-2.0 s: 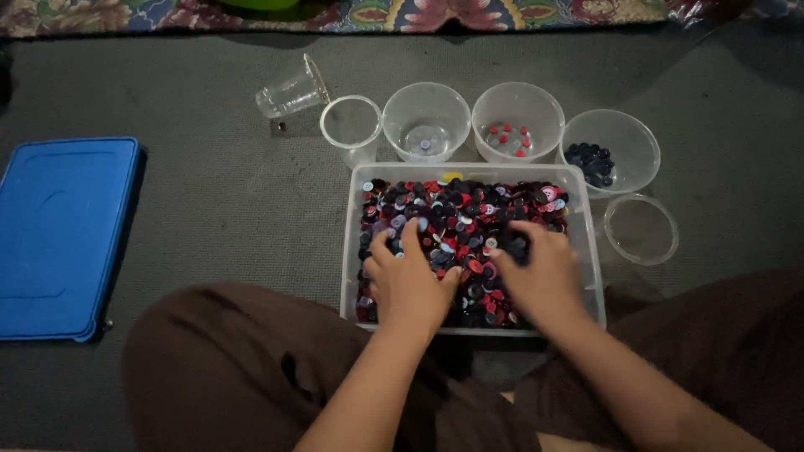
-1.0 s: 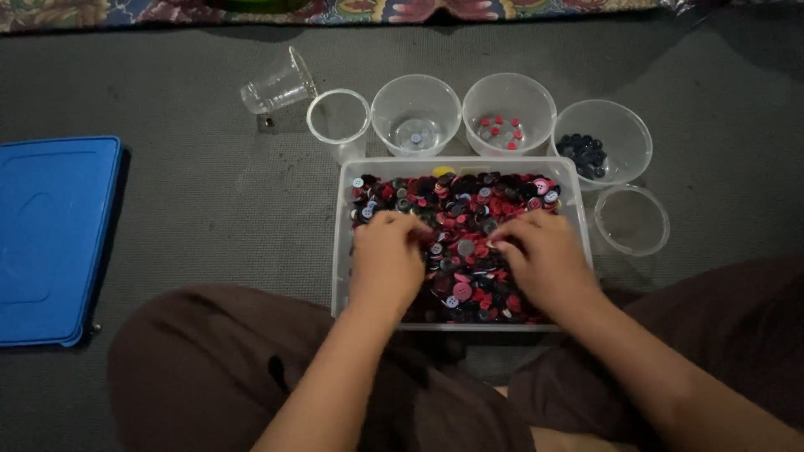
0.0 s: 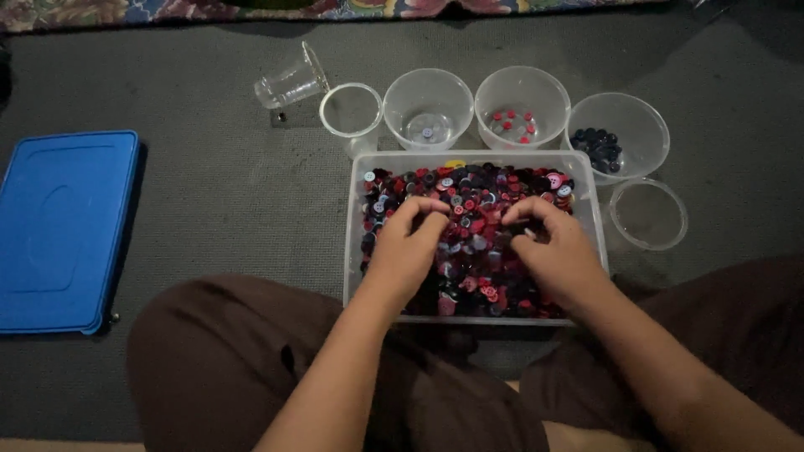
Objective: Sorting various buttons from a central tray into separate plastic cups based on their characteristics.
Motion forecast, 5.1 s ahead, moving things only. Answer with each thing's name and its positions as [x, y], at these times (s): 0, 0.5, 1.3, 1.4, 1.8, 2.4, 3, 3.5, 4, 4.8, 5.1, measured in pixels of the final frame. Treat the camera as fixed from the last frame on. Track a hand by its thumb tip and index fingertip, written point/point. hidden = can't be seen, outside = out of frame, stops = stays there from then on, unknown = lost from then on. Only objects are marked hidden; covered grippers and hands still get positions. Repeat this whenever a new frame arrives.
small red button: hidden hidden [511, 226] [513, 224] [488, 234] [494, 180] hidden hidden hidden hidden hidden
pale blue button: hidden hidden hidden hidden hidden hidden hidden hidden [482, 244] [482, 224] [483, 218]
left hand: [443, 221]/[451, 213] [455, 232]/[454, 231] [465, 235]/[469, 233] [465, 237]/[469, 234] [483, 245]/[487, 240] [467, 237]/[448, 231] [466, 239]/[460, 238] [463, 242]/[464, 237] [417, 238]/[415, 232] [421, 240]/[426, 228] [422, 243]/[425, 229]
right hand: [519, 245]/[505, 224] [513, 245]/[518, 218] [505, 235]/[513, 232] [513, 232]/[517, 227] [489, 239]/[487, 232] [502, 186]/[498, 183] [514, 139]/[517, 135] [478, 262]/[472, 233] [494, 255]/[490, 243] [494, 236]/[484, 222] [506, 247]/[484, 217]

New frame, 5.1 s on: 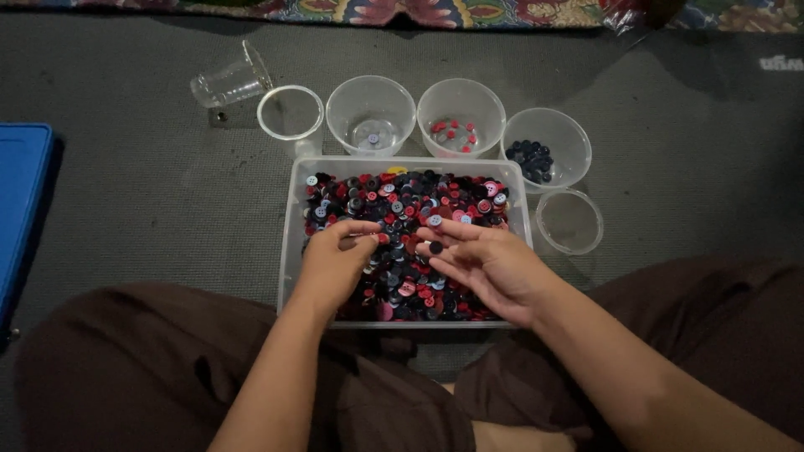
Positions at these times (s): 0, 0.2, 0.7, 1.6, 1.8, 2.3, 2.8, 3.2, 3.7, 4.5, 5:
clear plastic cup: [565, 226] [565, 226] [565, 226] [565, 226] [565, 226] [565, 226] [565, 226] [565, 226] [562, 222] [588, 233] [588, 233]
small red button: [383, 237] [387, 239] [404, 242] [443, 191] hidden hidden hidden hidden hidden hidden hidden
small red button: hidden hidden hidden hidden hidden hidden [423, 237] [453, 216] hidden hidden hidden
left hand: [375, 245]/[380, 231] [380, 246]/[385, 233] [397, 253]/[398, 238] [412, 249]/[408, 242] [406, 245]/[404, 244] [400, 239]/[400, 244] [416, 249]/[419, 245] [404, 268]/[399, 256] [390, 239]/[388, 239] [384, 251]/[382, 240] [401, 253]/[393, 251]
right hand: [456, 250]/[437, 220] [450, 234]/[439, 225] [436, 253]/[436, 224] [447, 196]/[446, 194] [464, 159]/[461, 172] [456, 180]/[453, 188] [428, 248]/[426, 238] [458, 220]/[453, 218] [472, 186]/[473, 178] [459, 268]/[454, 249] [463, 253]/[465, 228]

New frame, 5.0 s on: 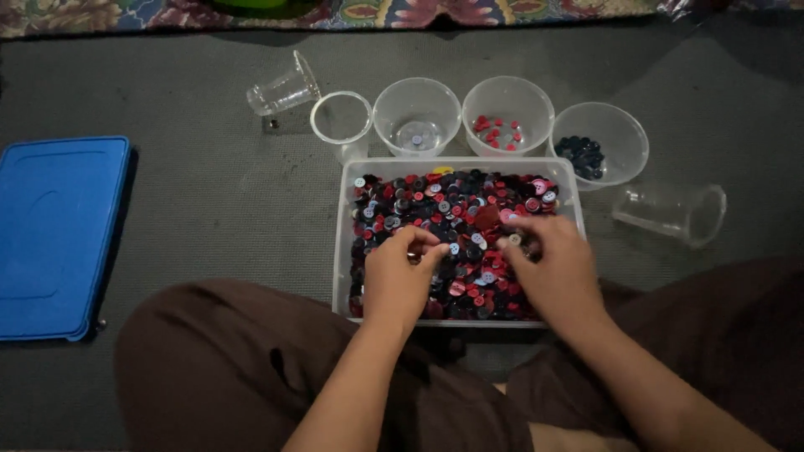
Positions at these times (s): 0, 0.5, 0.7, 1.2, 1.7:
clear plastic cup: [671, 212] [680, 195] [681, 196] [641, 210] [644, 228]
right hand: [506, 250]/[508, 226] [675, 189]/[666, 195] [671, 199]/[664, 196] [610, 245]/[605, 235] [596, 252]/[611, 243]

